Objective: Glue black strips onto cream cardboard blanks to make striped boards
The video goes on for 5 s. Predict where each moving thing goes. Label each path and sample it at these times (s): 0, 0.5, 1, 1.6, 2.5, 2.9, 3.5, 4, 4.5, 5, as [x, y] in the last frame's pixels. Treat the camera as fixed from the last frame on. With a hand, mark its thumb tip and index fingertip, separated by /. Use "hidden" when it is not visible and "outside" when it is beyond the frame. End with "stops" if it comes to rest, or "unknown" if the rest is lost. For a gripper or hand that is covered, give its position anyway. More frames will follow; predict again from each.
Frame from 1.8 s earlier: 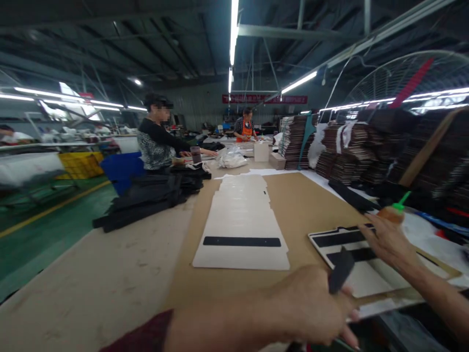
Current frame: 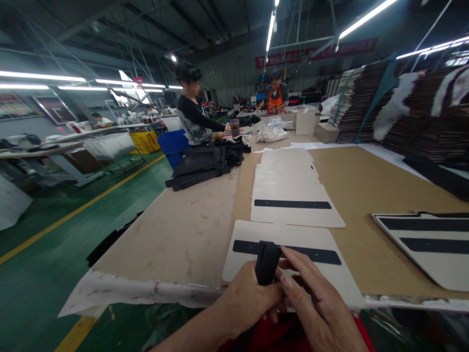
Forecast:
bunch of black strips: [265, 269] [271, 273] [274, 279] [280, 299] [280, 302] [280, 302] [281, 301] [278, 301] [274, 286] [275, 291]
left hand: [296, 283]/[291, 296] [302, 281]/[298, 296] [308, 289]/[297, 308] [283, 262]/[307, 316] [284, 265]/[300, 315] [285, 267]/[300, 325] [275, 262]/[300, 320] [269, 266]/[293, 303] [295, 286]/[304, 298] [300, 294]/[306, 305]
right hand: [288, 276]/[278, 249] [297, 277]/[287, 256] [305, 277]/[307, 286] [306, 275]/[293, 257] [305, 283]/[293, 262] [304, 290]/[293, 264] [307, 286]/[300, 263] [298, 300]/[289, 266] [305, 279]/[298, 273] [306, 281]/[294, 274]

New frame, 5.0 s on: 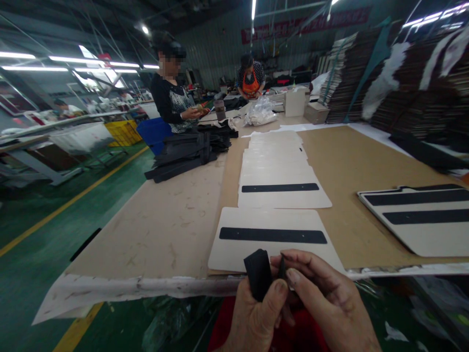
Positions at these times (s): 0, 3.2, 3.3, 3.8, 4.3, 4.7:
bunch of black strips: [259, 278] [188, 243] [190, 246] [188, 251] stops
black strip: [283, 274] hidden [278, 227] [262, 216] [263, 217] [269, 215]
left hand: [283, 280]/[291, 286] [216, 241]/[233, 226] [220, 244]/[235, 229] [218, 256]/[235, 235] [219, 260]/[234, 233] [214, 261]/[234, 232]

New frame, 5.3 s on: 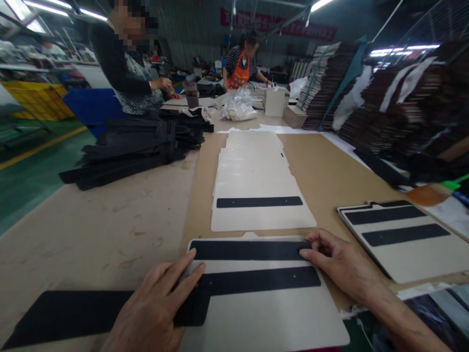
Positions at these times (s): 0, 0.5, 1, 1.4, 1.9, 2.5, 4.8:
bunch of black strips: [110, 311] [115, 308] [111, 310] [128, 295] [129, 308] [124, 308] hidden
cream cardboard blank with black back: [260, 291] [260, 291] [260, 291] [260, 291] [260, 291] [260, 291] [437, 222]
left hand: [169, 304]/[204, 266] [166, 307]/[204, 267] [165, 306]/[201, 264] [190, 291]/[218, 250] [186, 295]/[209, 254] [191, 291]/[224, 250] unknown
right hand: [304, 248]/[307, 246] [302, 242]/[308, 239] [302, 240]/[305, 241] [306, 256]/[273, 238] [297, 259]/[259, 243] [291, 259]/[254, 243] [448, 246]/[426, 228]

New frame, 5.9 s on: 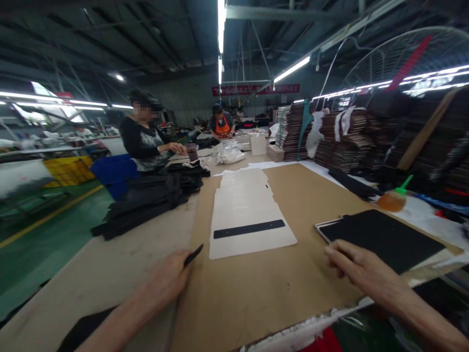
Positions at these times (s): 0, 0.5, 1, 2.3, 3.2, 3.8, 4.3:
bunch of black strips: [136, 298] [131, 347] outside outside outside stops
cream cardboard blank: [250, 225] [249, 259] [247, 303] stops
black strip: hidden hidden hidden [243, 329] [235, 269] stops
left hand: [194, 260]/[197, 258] [187, 314]/[205, 284] [224, 347]/outside outside [183, 332]/[196, 301] stops
right hand: [324, 250]/[329, 263] [298, 284]/[297, 268] [258, 330]/[250, 332] [257, 293]/[252, 299] [210, 272]/[212, 278] [211, 271]/[211, 277] [211, 272]/[212, 274]

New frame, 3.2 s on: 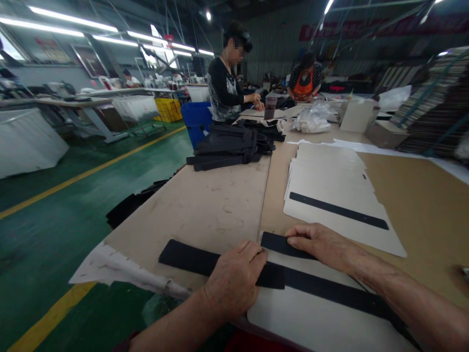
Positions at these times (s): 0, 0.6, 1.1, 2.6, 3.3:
bunch of black strips: [214, 265] [215, 266] [214, 265] [207, 258] [218, 252]
black strip: [322, 256] [321, 253] [320, 254] [314, 251] [314, 252]
left hand: [255, 277]/[268, 258] [255, 276]/[266, 258] [252, 275]/[266, 258] [242, 270]/[263, 254] [264, 256]/[287, 243]
right hand: [289, 241]/[286, 247] [287, 241]/[284, 245] [290, 242]/[286, 243] [374, 264]/[377, 263] [359, 280]/[315, 251]

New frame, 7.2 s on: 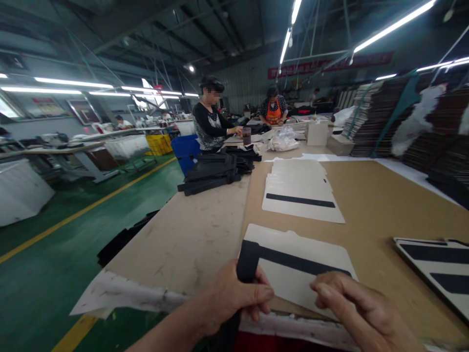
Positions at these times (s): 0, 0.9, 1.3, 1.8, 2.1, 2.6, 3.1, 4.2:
bunch of black strips: [243, 279] [266, 280] [271, 305] [210, 253] [212, 251] [212, 253] [213, 253] [208, 248]
black strip: hidden [284, 280] [312, 278] [301, 236] [292, 236] [292, 238] stops
left hand: [274, 294]/[267, 297] [301, 299]/[295, 318] [297, 328]/[293, 323] [242, 247]/[254, 243] [242, 253]/[253, 244] [243, 255]/[252, 247] [242, 255]/[251, 250] [235, 254]/[252, 243]
right hand: [321, 288]/[321, 310] [300, 273]/[298, 284] [323, 257]/[313, 266] [277, 226]/[280, 231] [267, 227]/[268, 231] [267, 230]/[265, 233] [265, 229]/[263, 232] [332, 243]/[333, 243]

